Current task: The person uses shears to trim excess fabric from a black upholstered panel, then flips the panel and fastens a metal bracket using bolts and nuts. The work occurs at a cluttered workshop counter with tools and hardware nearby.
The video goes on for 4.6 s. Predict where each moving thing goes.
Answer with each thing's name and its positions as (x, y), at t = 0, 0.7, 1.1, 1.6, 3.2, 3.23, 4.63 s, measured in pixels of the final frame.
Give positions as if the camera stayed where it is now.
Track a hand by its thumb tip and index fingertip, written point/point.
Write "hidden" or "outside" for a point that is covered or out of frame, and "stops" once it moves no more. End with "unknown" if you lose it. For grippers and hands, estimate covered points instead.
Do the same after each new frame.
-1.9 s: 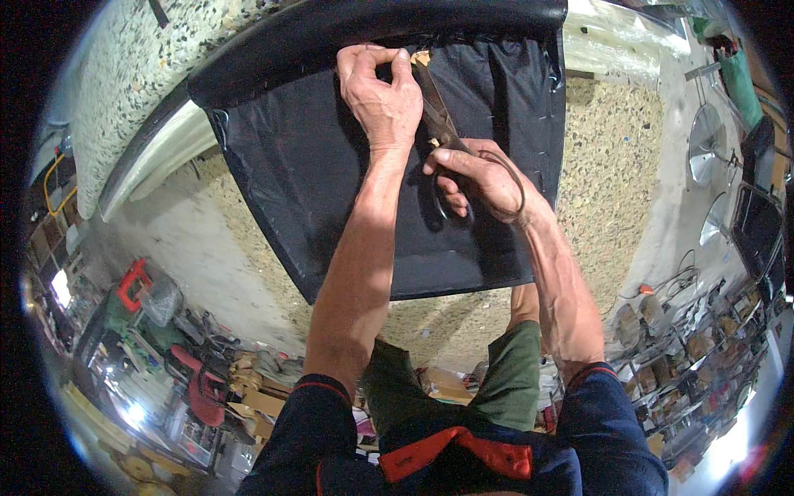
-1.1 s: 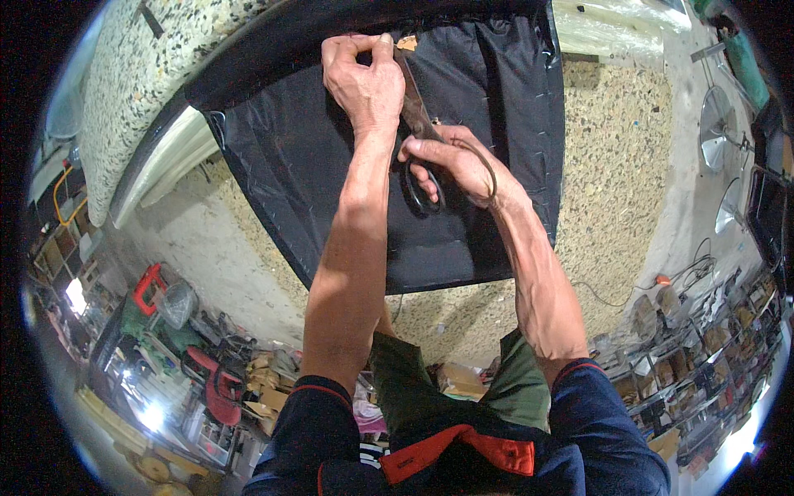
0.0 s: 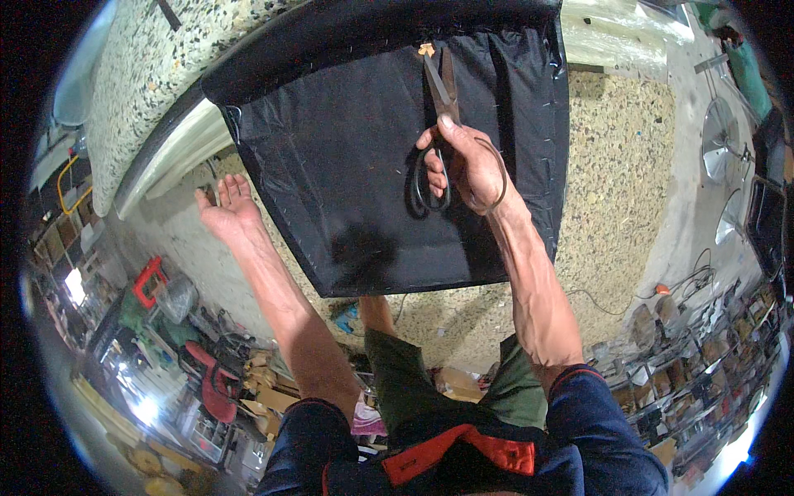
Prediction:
left hand: (198, 192)/(209, 181) (372, 103)/(358, 88) (369, 104)/(355, 90) (371, 105)/(356, 90) (365, 106)/(346, 94) stops
right hand: (444, 117)/(421, 146) (472, 99)/(439, 112) (440, 110)/(405, 131) (460, 111)/(427, 116) (437, 121)/(421, 141) (439, 122)/(422, 143) (431, 113)/(431, 140)

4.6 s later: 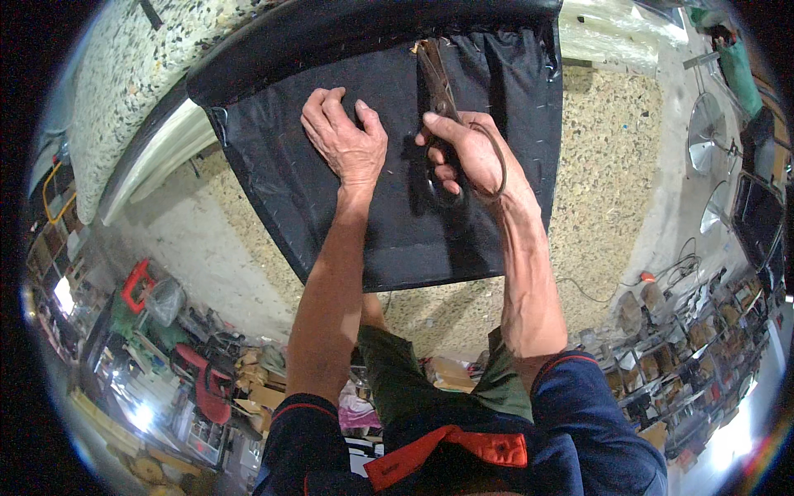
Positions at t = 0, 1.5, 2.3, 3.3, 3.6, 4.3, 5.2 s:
large metal shears: (445, 107) (455, 125) (449, 131) (468, 152) (441, 242) (399, 220) (383, 209)
left hand: (360, 102)/(340, 90) (438, 46)/(435, 35) (411, 51)/(408, 44) (338, 229)/(323, 203) (374, 188)/(352, 154) (369, 175)/(337, 146) (362, 176)/(347, 149)
right hand: (428, 114)/(427, 141) (433, 137)/(426, 139) (429, 136)/(423, 138) (441, 167)/(435, 162) (424, 256)/(418, 245) (391, 231)/(383, 240) (381, 217)/(371, 232)

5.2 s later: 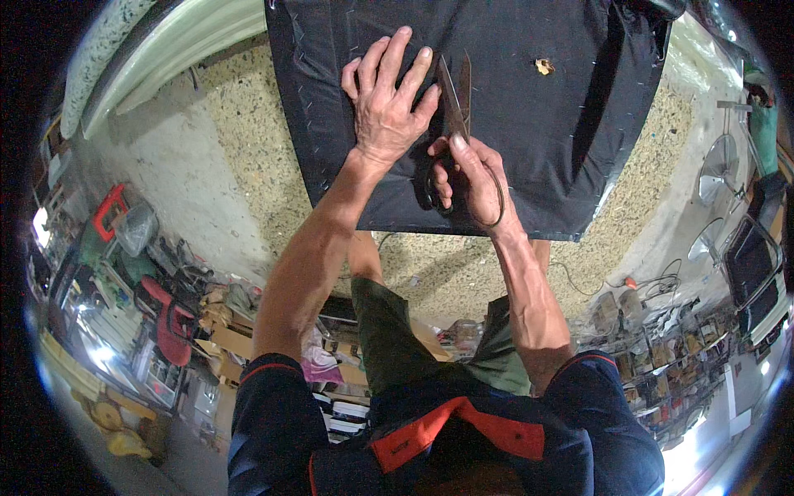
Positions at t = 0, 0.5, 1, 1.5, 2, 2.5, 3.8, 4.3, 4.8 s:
left hand: (432, 89)/(432, 50) (434, 86)/(429, 44) (435, 86)/(423, 48) (419, 86)/(422, 47) (420, 81)/(418, 45) (419, 80)/(412, 42) (412, 52)/(418, 42) (400, 52)/(402, 44) (401, 49)/(398, 44)
right hand: (454, 137)/(432, 155) (455, 138)/(432, 153) (456, 133)/(432, 150) (446, 127)/(427, 151) (451, 128)/(434, 151) (438, 131)/(438, 150) (458, 127)/(449, 157) (451, 148)/(446, 171) (436, 129)/(429, 149)

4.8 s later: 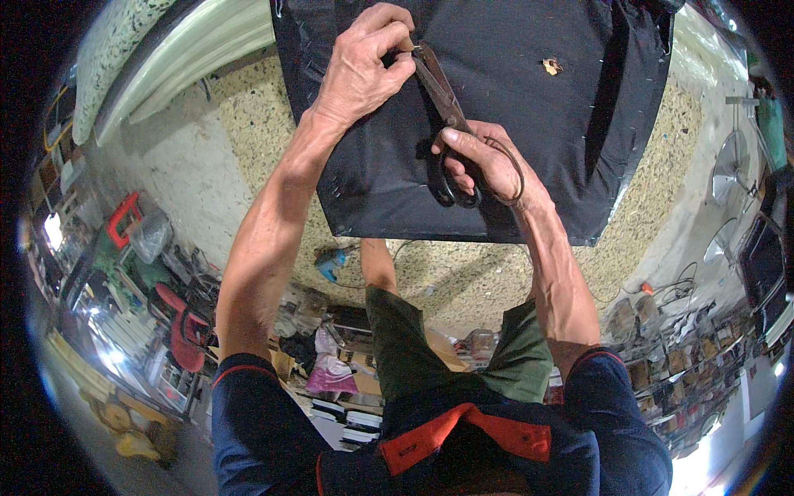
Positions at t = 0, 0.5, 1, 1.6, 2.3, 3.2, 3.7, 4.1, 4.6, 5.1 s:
large metal shears: (455, 119) (456, 119) (455, 109) (461, 129) (446, 127) (446, 124) (460, 114) (444, 126) (435, 126) (442, 131)
left hand: (406, 53)/(402, 48) (405, 51)/(400, 44) (400, 51)/(396, 47) (264, 108)/(253, 97) (348, 96)/(292, 78) (413, 59)/(403, 41) (408, 53)/(409, 47) (414, 56)/(416, 47) (421, 57)/(416, 47) (416, 57)/(405, 47)
right hand: (444, 131)/(438, 153) (444, 131)/(442, 152) (440, 121)/(442, 143) (459, 135)/(434, 160) (432, 135)/(422, 152) (441, 131)/(419, 150) (472, 121)/(435, 136) (442, 134)/(413, 147) (435, 132)/(405, 134) (433, 143)/(412, 148)

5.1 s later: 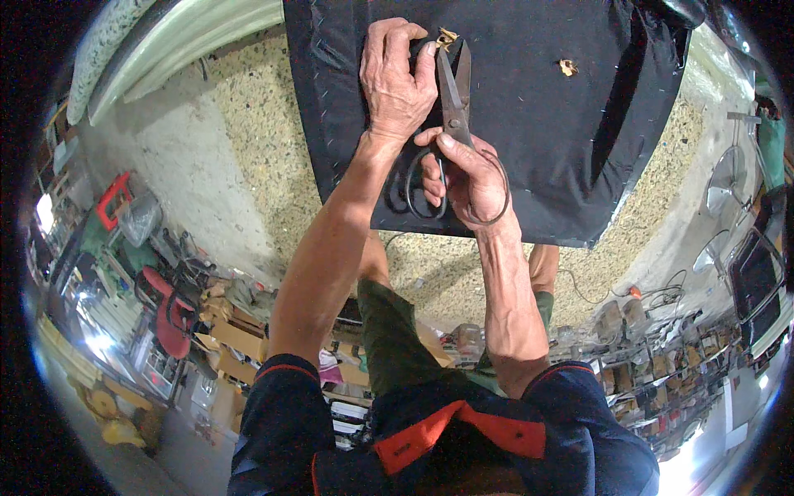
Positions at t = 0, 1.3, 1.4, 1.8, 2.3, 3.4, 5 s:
large metal shears: (455, 124) (534, 122) (528, 122) (527, 120) (527, 119) (531, 118) (484, 16)
left hand: (432, 46)/(422, 34) (451, 38)/(445, 41) (450, 38)/(445, 39) (445, 33)/(436, 39) (135, 130)/(146, 119) outside outside
right hand: (445, 136)/(421, 139) (509, 126)/(500, 121) (510, 124)/(500, 121) (508, 120)/(498, 118) (508, 121)/(497, 120) (509, 124)/(500, 121) (481, 12)/(462, 52)

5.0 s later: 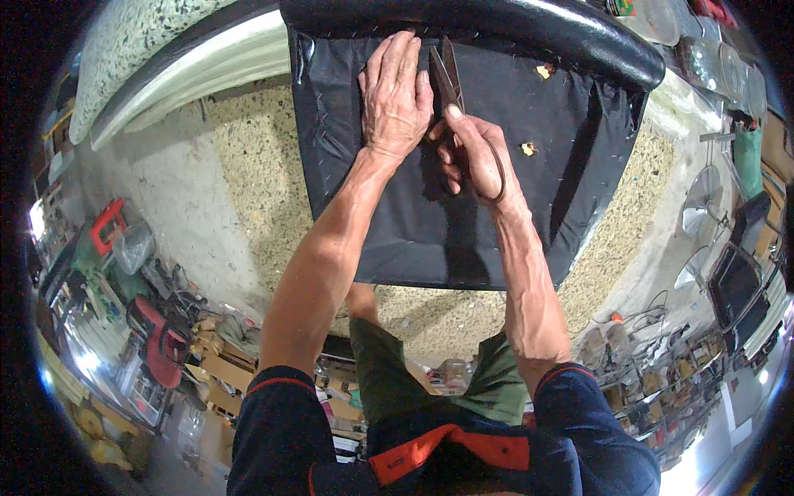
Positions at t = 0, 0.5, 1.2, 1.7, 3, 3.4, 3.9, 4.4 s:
large metal shears: (455, 109) (455, 104) (456, 103) (472, 96) (474, 104) (465, 116) (453, 104) (453, 110)
left hand: (424, 75)/(418, 41) (423, 69)/(418, 41) (422, 69)/(417, 44) (420, 68)/(415, 44) (412, 48)/(419, 40) (407, 43)/(411, 36) (409, 38)/(410, 34) (314, 66)/(316, 73)
right hand: (452, 107)/(437, 140) (460, 96)/(440, 131) (446, 103)/(442, 136) (455, 99)/(464, 126) (469, 108)/(464, 138) (457, 129)/(454, 153) (435, 110)/(436, 133) (445, 116)/(423, 137)

